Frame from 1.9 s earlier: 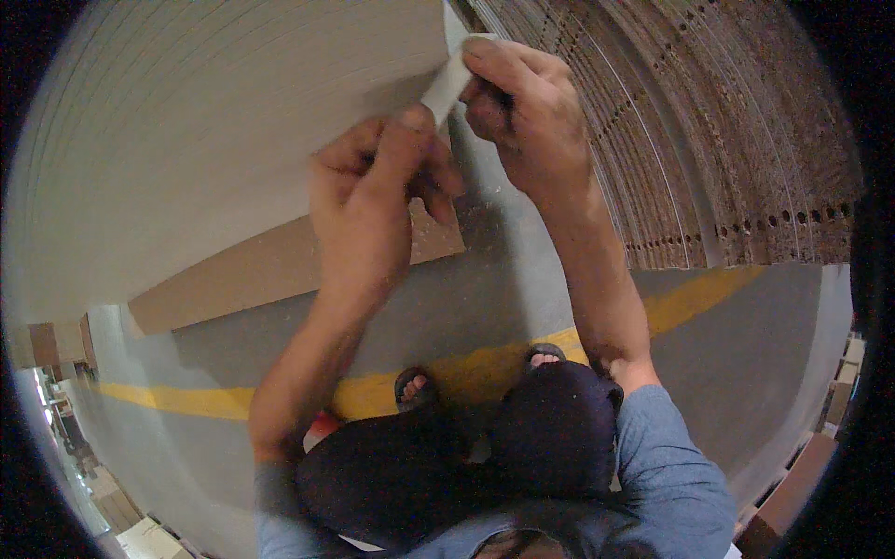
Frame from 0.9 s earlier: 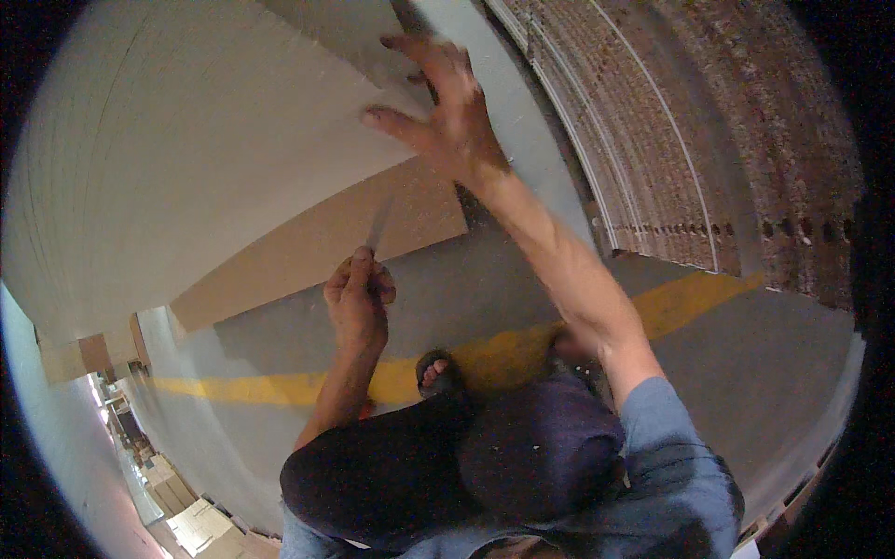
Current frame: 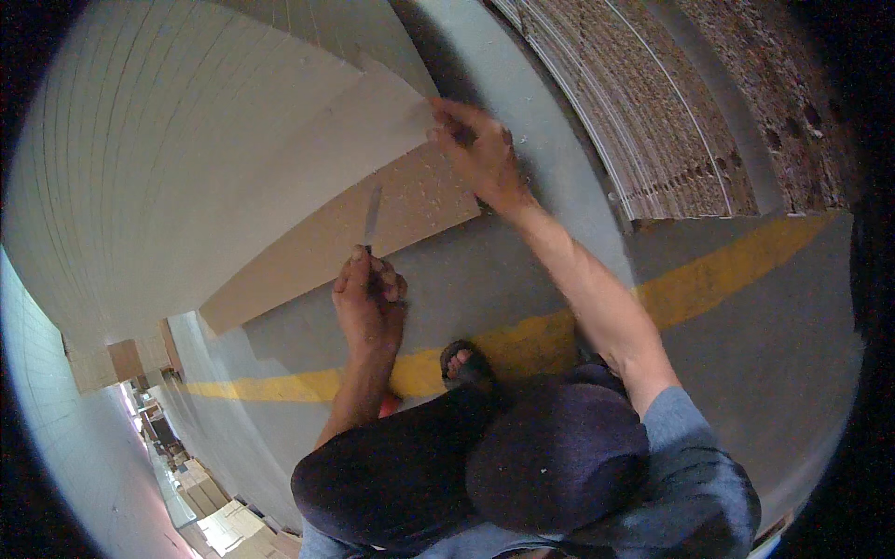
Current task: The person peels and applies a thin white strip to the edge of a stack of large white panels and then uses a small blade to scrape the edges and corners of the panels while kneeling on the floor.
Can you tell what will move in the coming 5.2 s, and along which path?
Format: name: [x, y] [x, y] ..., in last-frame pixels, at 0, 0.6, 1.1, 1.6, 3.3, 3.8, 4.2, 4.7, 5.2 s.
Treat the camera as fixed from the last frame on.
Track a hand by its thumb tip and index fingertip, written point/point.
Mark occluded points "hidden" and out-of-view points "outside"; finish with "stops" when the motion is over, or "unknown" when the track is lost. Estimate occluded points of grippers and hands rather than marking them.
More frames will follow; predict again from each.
thin metal scraper blade: [372, 215] [391, 242] [391, 232] [435, 198] [365, 54] [379, 62] [373, 54] [387, 56] [405, 75]
left hand: [358, 252]/[370, 268] [382, 271]/[394, 283] [380, 264]/[404, 284] [376, 250]/[401, 266] [344, 100]/[362, 124] [361, 100]/[378, 97] [354, 94]/[381, 98] [361, 92]/[377, 87] [383, 94]/[402, 100]
right hand: [440, 131]/[439, 109] [447, 152]/[456, 124] [466, 100]/[469, 91] [469, 130]/[476, 141] [369, 24]/[389, 60] [375, 23]/[397, 61] [366, 19]/[385, 51] [384, 31]/[403, 55] [417, 51]/[417, 68]

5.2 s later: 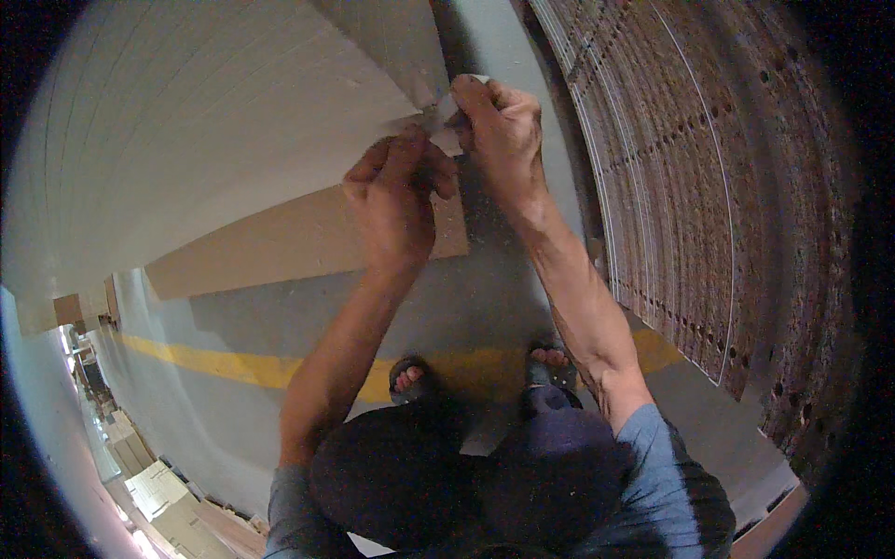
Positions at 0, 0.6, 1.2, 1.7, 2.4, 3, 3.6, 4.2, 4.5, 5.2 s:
thin metal scraper blade: [438, 113] [457, 108] [469, 149] [467, 153] [465, 161] [468, 147] [480, 109] [424, 84] [454, 163] [473, 165]
left hand: [409, 132]/[428, 144] [427, 129]/[446, 143] [439, 163]/[445, 172] [443, 167]/[447, 176] [436, 169]/[435, 170] [447, 172]/[457, 184] [438, 138]/[458, 154] [384, 137]/[407, 151] [430, 170]/[438, 190] [451, 178]/[451, 187]
right hand: [459, 89]/[449, 104] [472, 96]/[474, 112] [486, 128]/[480, 149] [483, 141]/[476, 157] [480, 150]/[471, 163] [497, 117]/[484, 142] [510, 70]/[502, 121] [441, 64]/[454, 104] [472, 141]/[467, 160] [489, 154]/[483, 174]

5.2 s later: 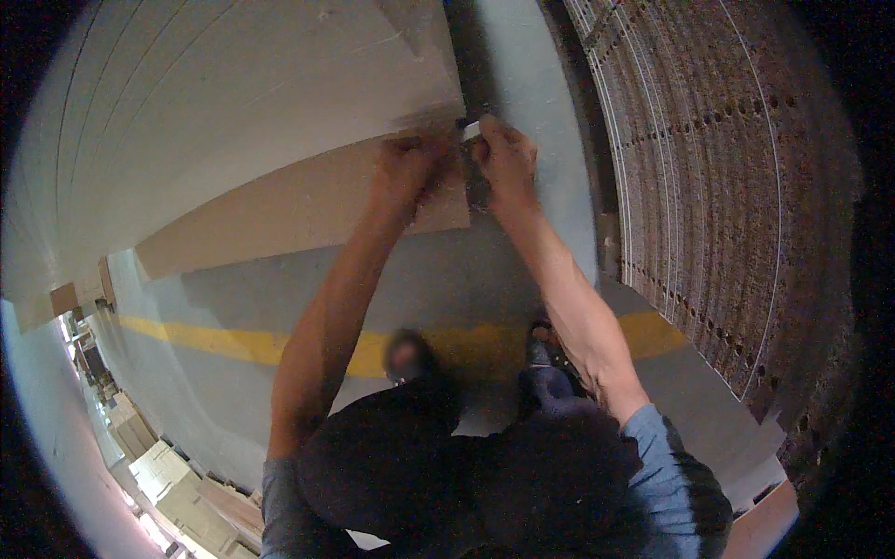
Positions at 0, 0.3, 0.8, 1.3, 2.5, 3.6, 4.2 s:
thin metal scraper blade: [468, 131] [468, 119] [471, 120] [470, 122] [399, 174] [368, 148] [365, 146]
left hand: [443, 145]/[443, 155] [442, 130]/[447, 133] [447, 139]/[452, 145] [442, 134]/[452, 139] [369, 202]/[381, 206] [343, 199]/[357, 193] [336, 197]/[353, 191]
right hand: [487, 120]/[479, 141] [485, 108]/[477, 130] [484, 118]/[478, 134] [481, 110]/[476, 125] [474, 115]/[475, 81] [439, 85]/[458, 11] [431, 116]/[440, 42]

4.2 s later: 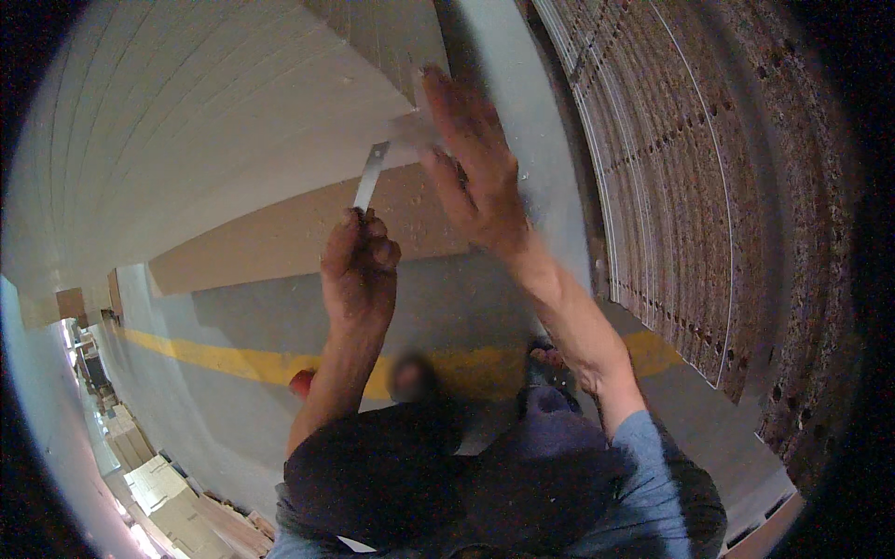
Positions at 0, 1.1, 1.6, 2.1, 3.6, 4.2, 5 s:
thin metal scraper blade: [371, 176] [417, 120] [408, 111] [417, 140] [465, 153] [381, 217] [371, 204]
left hand: [345, 220]/[360, 216] [399, 162]/[423, 186] [391, 150]/[417, 178] [410, 170]/[432, 196] [455, 177]/[463, 197] [368, 240]/[380, 253] [373, 238]/[383, 247]
right hand: [426, 150]/[431, 86] [429, 70]/[439, 106] [421, 72]/[431, 100] [418, 99]/[431, 120] [475, 132]/[471, 140] [474, 140]/[464, 153] [422, 189]/[437, 128]

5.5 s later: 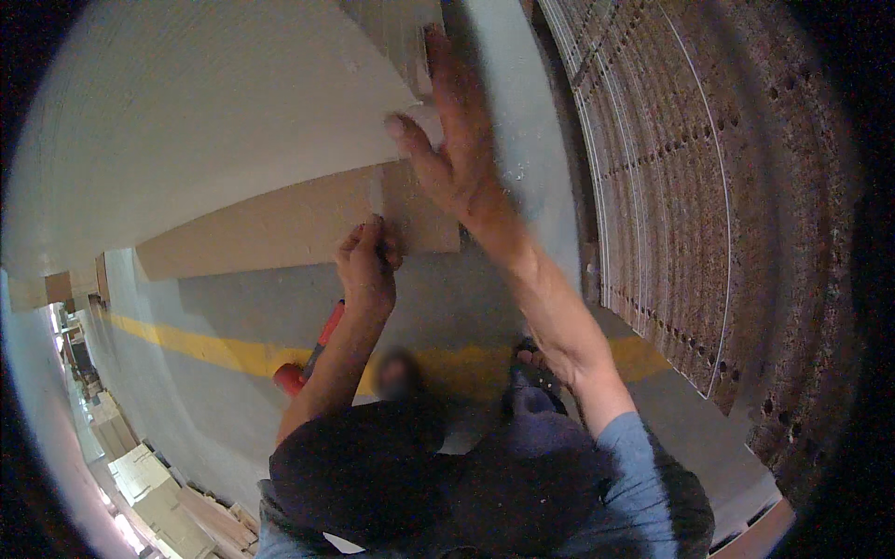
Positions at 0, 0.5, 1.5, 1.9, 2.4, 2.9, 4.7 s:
thin metal scraper blade: [378, 190] [383, 190] [434, 150] [434, 63] [431, 66] [436, 102] [430, 114]
left hand: [375, 219]/[384, 231] [379, 218]/[390, 228] [404, 173]/[398, 199] [368, 109]/[382, 123] [367, 113]/[394, 131] [392, 130]/[408, 145] [396, 145]/[412, 172]
right hand: [407, 119]/[436, 46] [398, 132]/[431, 50] [465, 104]/[456, 133] [458, 20]/[449, 69] [451, 37]/[452, 82] [461, 61]/[460, 107] [448, 107]/[448, 113]

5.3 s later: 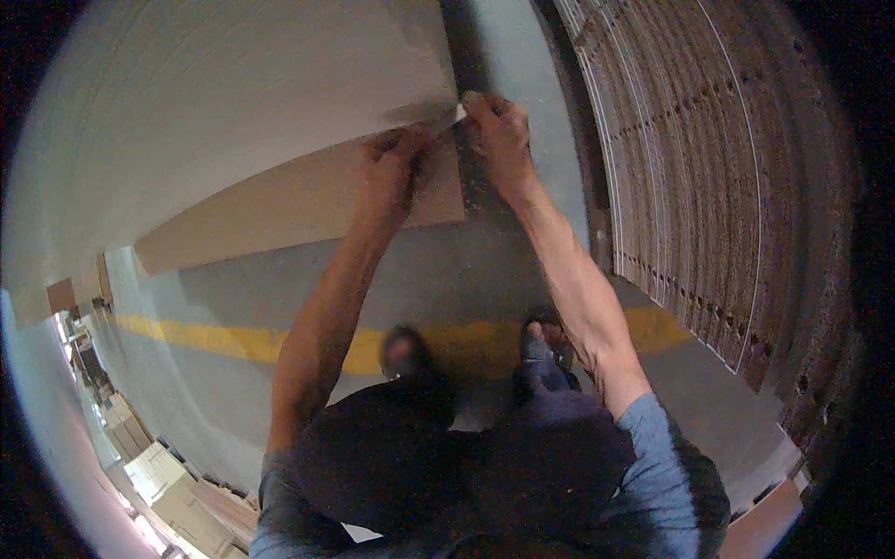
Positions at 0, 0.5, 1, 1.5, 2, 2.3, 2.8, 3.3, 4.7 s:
thin metal scraper blade: [449, 119] [458, 117] [454, 127] [456, 118] [402, 171] [359, 204] [352, 205] [444, 156] [456, 119]
left hand: [417, 126]/[427, 140] [432, 133]/[431, 147] [433, 133]/[429, 148] [421, 130]/[424, 147] [368, 194]/[371, 213] [339, 232]/[350, 244] [338, 231]/[348, 240] [413, 162]/[415, 180] [429, 133]/[427, 146]
right hand: [469, 100]/[469, 114] [482, 97]/[476, 114] [475, 111]/[474, 125] [478, 96]/[474, 108] [451, 132]/[466, 125] [455, 122]/[462, 109] [451, 114]/[458, 71] [475, 134]/[472, 155] [478, 97]/[476, 120]

